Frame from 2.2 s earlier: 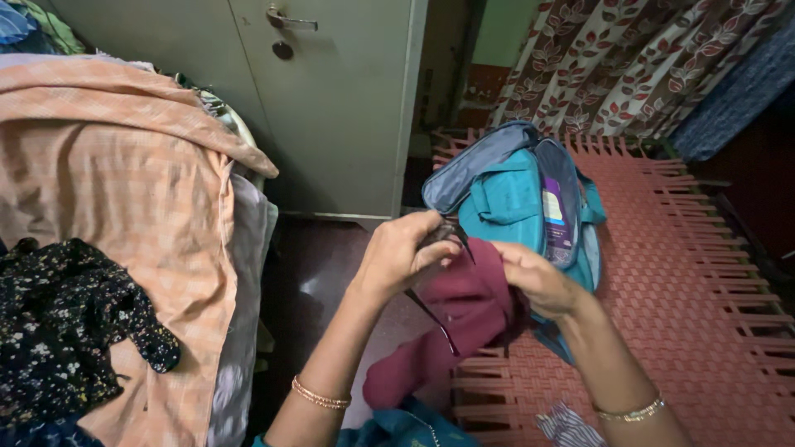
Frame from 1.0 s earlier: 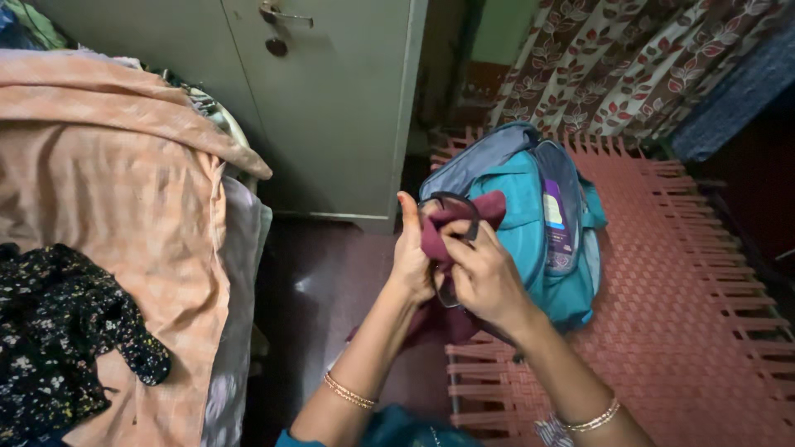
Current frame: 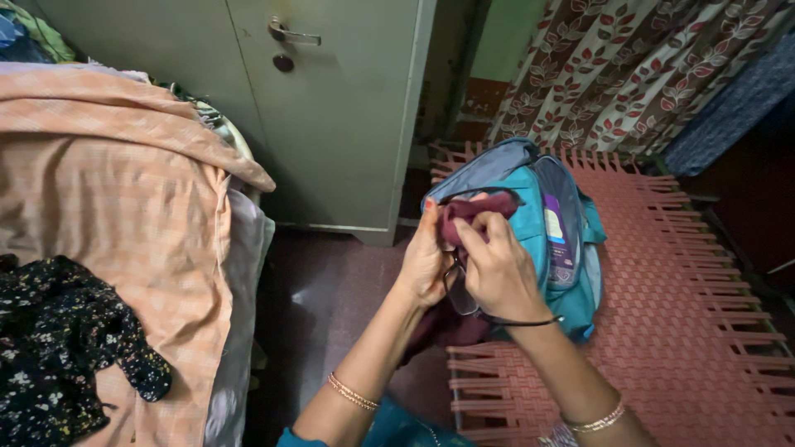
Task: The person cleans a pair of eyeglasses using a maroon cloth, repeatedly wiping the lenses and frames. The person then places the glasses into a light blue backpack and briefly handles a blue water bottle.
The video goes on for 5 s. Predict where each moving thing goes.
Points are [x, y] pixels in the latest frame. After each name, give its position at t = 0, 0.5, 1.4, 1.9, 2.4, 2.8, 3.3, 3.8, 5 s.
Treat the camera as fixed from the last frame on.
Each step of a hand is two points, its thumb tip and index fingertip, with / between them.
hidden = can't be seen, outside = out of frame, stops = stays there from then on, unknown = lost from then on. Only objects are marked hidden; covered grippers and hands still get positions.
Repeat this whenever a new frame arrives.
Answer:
black-framed eyeglasses: [455, 261] [452, 263] [451, 257] [441, 246] [428, 244] [445, 243] [470, 250] [450, 213] [463, 223]
maroon cloth: [462, 267] [455, 294] [467, 260] [458, 317] [452, 325] [469, 308] [505, 270] [506, 321] [487, 297]
left hand: [427, 200]/[480, 201] [422, 205]/[486, 215] [419, 203]/[471, 200] [408, 191]/[448, 195] [394, 188]/[425, 192] [435, 215]/[453, 199] [479, 256]/[472, 207] [443, 221]/[431, 198] [460, 221]/[468, 203]
right hand: [472, 252]/[456, 222] [476, 264]/[457, 236] [478, 263]/[453, 240] [508, 303]/[466, 292] [483, 302]/[452, 287] [515, 267]/[502, 240] [531, 217]/[505, 192] [533, 256]/[515, 243] [485, 237]/[480, 210]

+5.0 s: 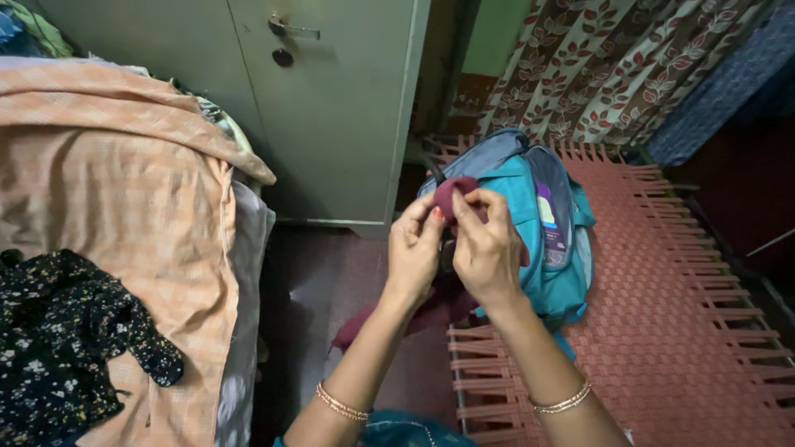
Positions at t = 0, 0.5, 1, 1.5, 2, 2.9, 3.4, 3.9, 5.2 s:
black-framed eyeglasses: [443, 211] [434, 206] [410, 194] [395, 217] [411, 223] [420, 243] [446, 250] [465, 249] [471, 258]
maroon cloth: [447, 276] [466, 287] [468, 245] [420, 273] [436, 304] [474, 367] [432, 355] stops
left hand: [440, 209]/[447, 191] [410, 187]/[413, 177] [387, 185]/[394, 170] [354, 187]/[385, 179] [378, 186]/[413, 179] [411, 206]/[419, 217] [442, 218]/[438, 207] [439, 210]/[463, 212] [464, 240]/[460, 217]
right hand: [466, 224]/[458, 197] [513, 258]/[516, 230] [532, 226]/[538, 208] [456, 242]/[445, 223] [504, 279]/[486, 249] [542, 365]/[550, 369] [492, 313]/[504, 288] [475, 281]/[485, 247] [497, 293]/[504, 262]

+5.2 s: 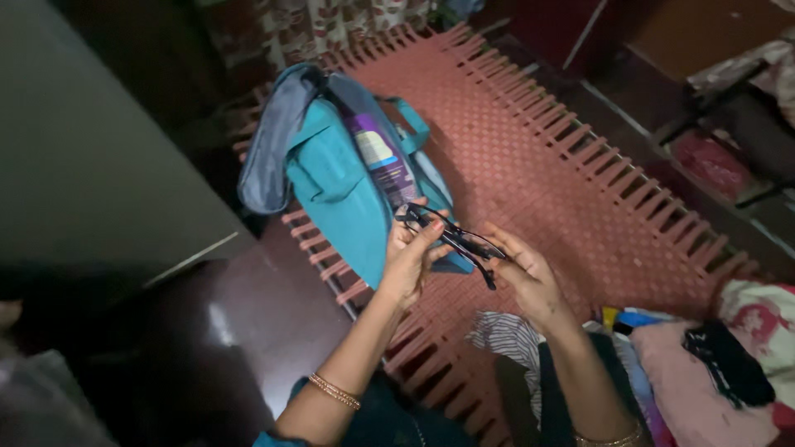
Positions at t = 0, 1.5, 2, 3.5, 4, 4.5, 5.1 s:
black-framed eyeglasses: [452, 236] [389, 233] [336, 256] [375, 265] [381, 252] [404, 242] [434, 229]
maroon cloth: [456, 372] [456, 372] [401, 341] [334, 204] [298, 263] [296, 289] [376, 289]
left hand: [438, 223]/[424, 199] [380, 225]/[375, 223] [330, 249]/[327, 252] [370, 254]/[373, 250] [364, 211]/[380, 213] [397, 210]/[410, 193] [430, 201]/[445, 183]
right hand: [492, 260]/[487, 224] [474, 253]/[472, 247] [412, 383]/[413, 380] [442, 227]/[424, 217] [392, 259]/[389, 237] [405, 191]/[403, 182] [503, 196]/[505, 178]

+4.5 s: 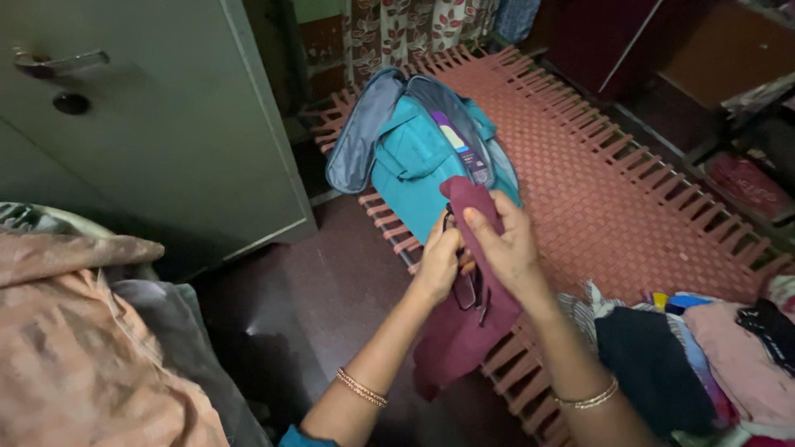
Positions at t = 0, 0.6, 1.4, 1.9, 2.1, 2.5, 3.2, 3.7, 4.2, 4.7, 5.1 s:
black-framed eyeglasses: [463, 263] [497, 252] [531, 232] [515, 198] [512, 200] [506, 191] [493, 192] [512, 207] [499, 197] [537, 213] [529, 219]
maroon cloth: [472, 298] [540, 302] [537, 302] [523, 295] [515, 294] [516, 283] [507, 278] [531, 284] [520, 286] [562, 289] [552, 290]
left hand: [459, 231]/[473, 216] [495, 225]/[510, 210] [533, 198]/[547, 184] [505, 168]/[525, 177] [499, 176]/[521, 181] [488, 176]/[517, 174] [468, 153]/[510, 158] [494, 171]/[533, 181] [476, 149]/[525, 162] [520, 155]/[543, 181] [502, 159]/[559, 151]
right hand: [472, 214]/[469, 206] [576, 227]/[576, 210] [539, 219]/[539, 196] [516, 223]/[529, 189] [522, 220]/[526, 196] [511, 203]/[517, 192] [499, 240]/[501, 225] [523, 206]/[530, 191] [519, 267]/[524, 245] [562, 199]/[562, 177] [540, 209]/[529, 187]

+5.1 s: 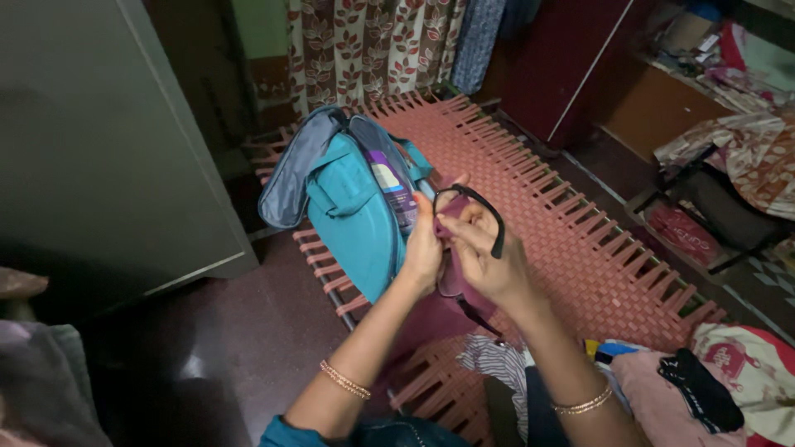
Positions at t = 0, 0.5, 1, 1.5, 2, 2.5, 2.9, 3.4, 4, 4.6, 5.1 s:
black-framed eyeglasses: [450, 243] [451, 247] [456, 261] [483, 235] [477, 218] [478, 218] [450, 237] [433, 221] [441, 219] [421, 203] [410, 207]
maroon cloth: [447, 308] [459, 315] [469, 300] [480, 292] [460, 311] [489, 288] [450, 301] [436, 301] [441, 316] [442, 310] [428, 310]
left hand: [417, 190]/[469, 178] [427, 195]/[472, 190] [451, 208]/[454, 182] [482, 234]/[484, 205] [482, 221]/[484, 213] [469, 207]/[483, 186] [427, 196]/[448, 175] [407, 183]/[432, 162] [421, 183]/[438, 158] [427, 185]/[459, 177] [385, 192]/[444, 171]
right hand: [453, 233]/[440, 213] [473, 239]/[462, 227] [477, 231]/[464, 207] [502, 178]/[503, 188] [483, 208]/[477, 222] [531, 195]/[525, 177] [465, 281]/[448, 266] [469, 277]/[443, 268] [450, 245]/[446, 235] [452, 250]/[462, 234] [432, 256]/[426, 231]

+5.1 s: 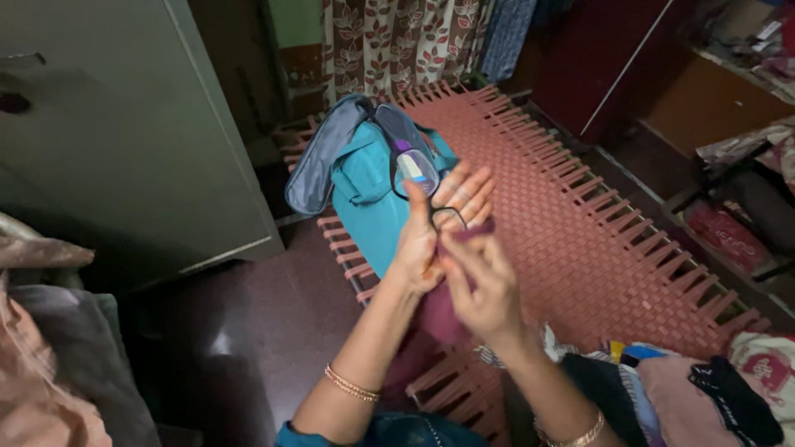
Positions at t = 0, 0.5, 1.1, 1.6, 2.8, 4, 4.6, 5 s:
black-framed eyeglasses: [430, 202] [458, 213] [467, 180] [461, 194] [445, 217] [454, 228] stops
maroon cloth: [443, 308] [489, 284] [489, 275] [472, 289] [443, 322] [456, 317] [457, 327] [457, 326]
left hand: [405, 186]/[467, 167] [443, 196]/[458, 169] [467, 208]/[464, 179] [461, 214]/[461, 186] [430, 197]/[442, 177] [429, 196]/[463, 190] [431, 193]/[472, 195] [427, 188]/[469, 185]
right hand: [450, 253]/[446, 227] [527, 199]/[524, 195] [476, 211]/[474, 193] [480, 217]/[469, 192] [461, 301]/[454, 267] [478, 217]/[461, 189] [480, 234]/[455, 209] [489, 261]/[451, 251]

